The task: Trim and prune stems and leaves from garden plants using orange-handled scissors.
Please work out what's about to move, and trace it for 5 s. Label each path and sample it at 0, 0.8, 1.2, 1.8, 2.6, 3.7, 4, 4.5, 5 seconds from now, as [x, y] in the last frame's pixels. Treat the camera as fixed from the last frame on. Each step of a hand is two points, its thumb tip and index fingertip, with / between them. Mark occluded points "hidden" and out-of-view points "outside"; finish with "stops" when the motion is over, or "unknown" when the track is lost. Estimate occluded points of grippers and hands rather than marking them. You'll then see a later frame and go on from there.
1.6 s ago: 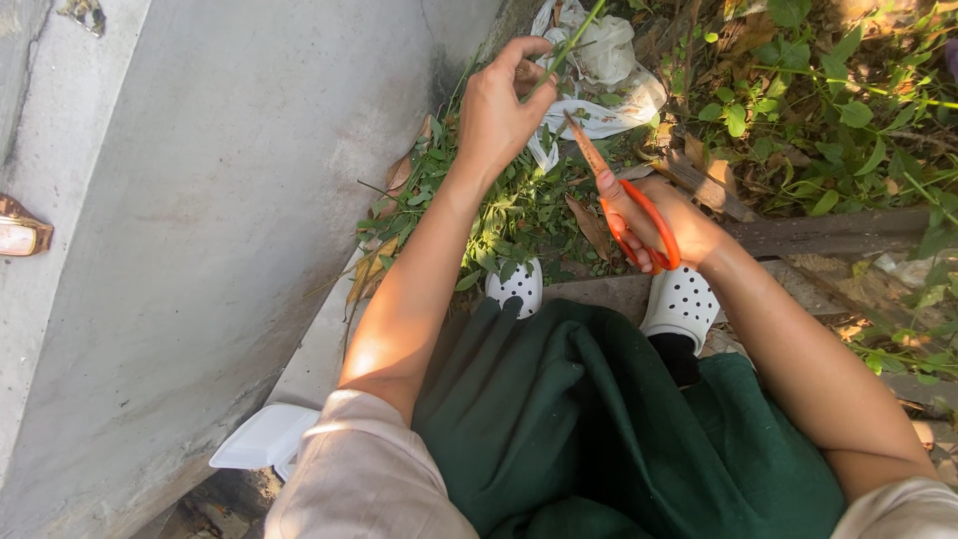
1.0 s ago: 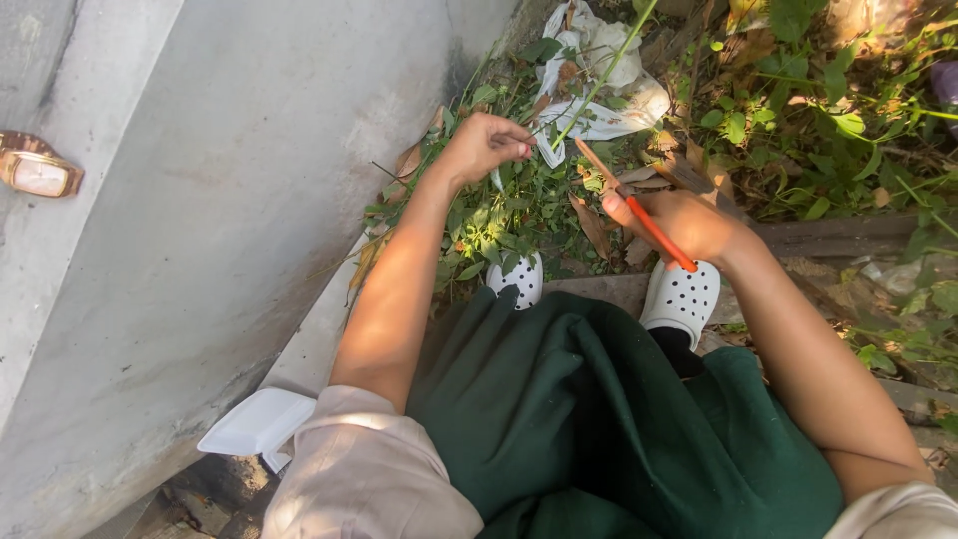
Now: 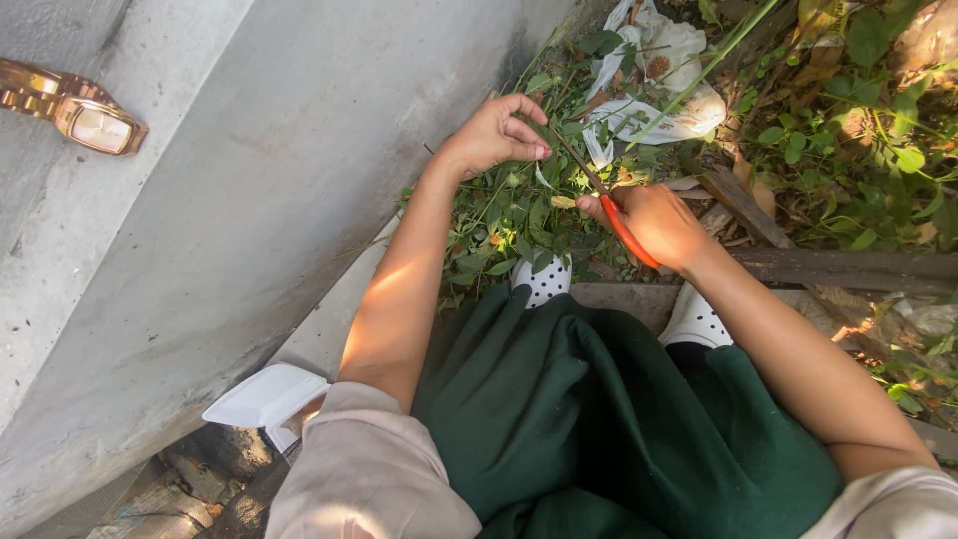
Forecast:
orange-handled scissors: [605, 196] [607, 195] [612, 197] [717, 174] [692, 170] [671, 154] [626, 151] [539, 171] [555, 167]
long green plant stem: [700, 76] [700, 76] [700, 76] [700, 76] [700, 76] [696, 85] [649, 75] stops
small leafy sprig: [548, 138] [546, 128] [503, 110] hidden hidden hidden hidden hidden hidden
small leafy sprig: hidden hidden hidden [615, 60] [643, 66] [646, 87] [589, 90] [480, 129] [491, 113]
left hand: [544, 153]/[543, 121] [546, 147]/[533, 128] [493, 150]/[495, 130] [577, 41]/[586, 10] [631, 81]/[641, 50] [640, 94]/[644, 83] [585, 97]/[587, 90] [480, 165]/[462, 146] [504, 143]/[475, 144]
right hand: [582, 203]/[622, 232] [583, 201]/[620, 226] [587, 201]/[624, 231] [698, 172]/[718, 226] [658, 180]/[714, 179] [635, 157]/[685, 177] [596, 161]/[641, 167] [512, 180]/[560, 182] [528, 172]/[577, 185]

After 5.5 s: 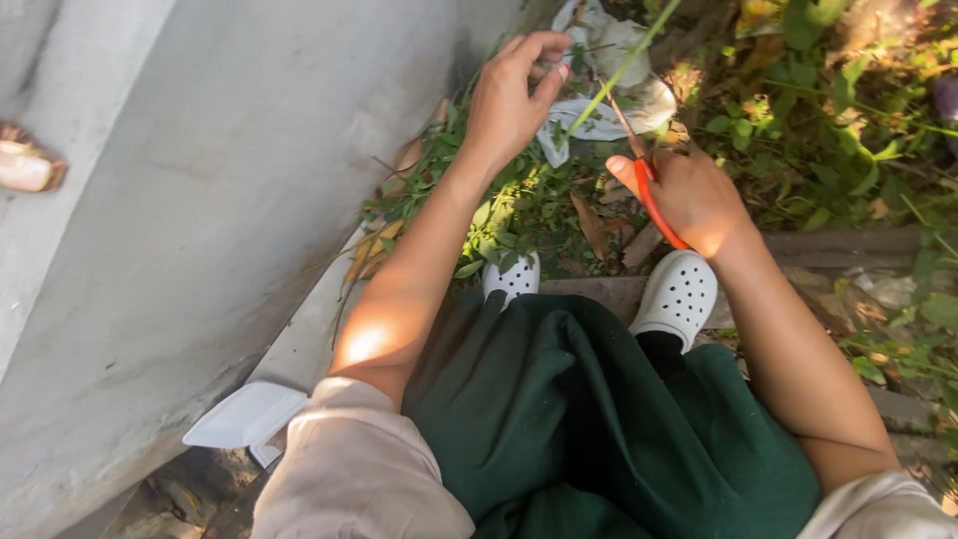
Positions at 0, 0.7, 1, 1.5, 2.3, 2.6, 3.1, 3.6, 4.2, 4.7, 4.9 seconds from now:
orange-handled scissors: [639, 157] [710, 126] [690, 104] [692, 81] [695, 94] [693, 106] [664, 153] [644, 158] [564, 205] outside outside
long green plant stem: [620, 72] [660, 45] [643, 37] [641, 37] [661, 55] [643, 51] [643, 59] [639, 70] [613, 63] stops
left hand: [560, 72]/[563, 43] [653, 33]/[657, 11] [636, 36]/[645, 28] [639, 56]/[656, 36] [629, 67]/[645, 53] [625, 73]/[635, 49] [627, 91]/[623, 88] [603, 113]/[604, 106] [466, 98]/[452, 84] outside outside
right hand: [614, 165]/[659, 187] [668, 142]/[739, 149] [644, 119]/[723, 123] [652, 97]/[723, 105] [655, 101]/[717, 115] [654, 110]/[710, 131] [636, 149]/[676, 168] [616, 161]/[661, 185] [541, 215]/[610, 252] outside/[674, 67] outside

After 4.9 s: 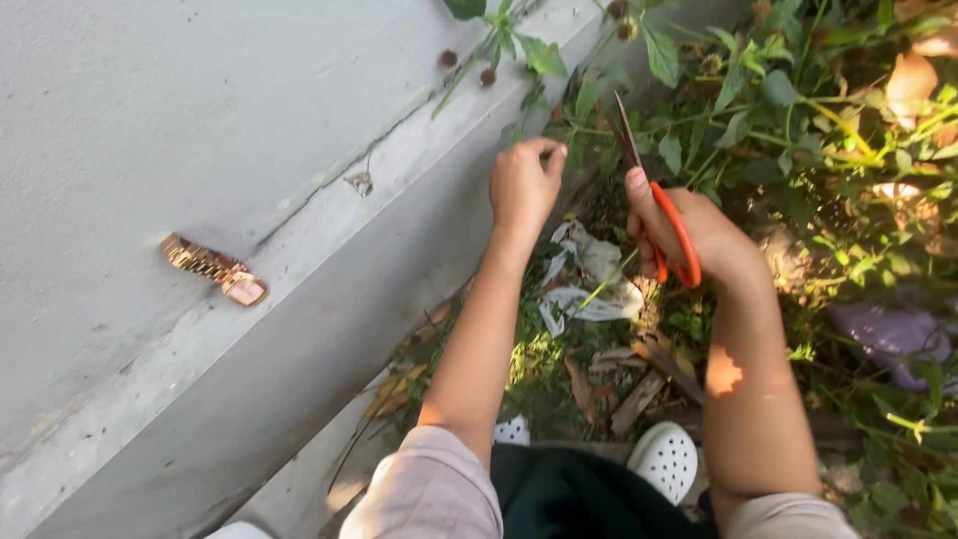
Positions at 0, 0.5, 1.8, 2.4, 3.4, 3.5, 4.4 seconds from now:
orange-handled scissors: [645, 181] [619, 206] [602, 203] [598, 203] [599, 204] [598, 205] [623, 213]
left hand: [564, 148]/[557, 148] [565, 144]/[544, 131] [554, 166]/[550, 155] [553, 166]/[552, 157] [569, 217]/[556, 207] [558, 191]/[550, 188] [498, 158]/[501, 151]
right hand: [631, 173]/[643, 243] [595, 198]/[640, 257] [578, 212]/[628, 227] [571, 207]/[618, 222] [573, 209]/[622, 227] [572, 212]/[623, 230] [600, 216]/[639, 244]

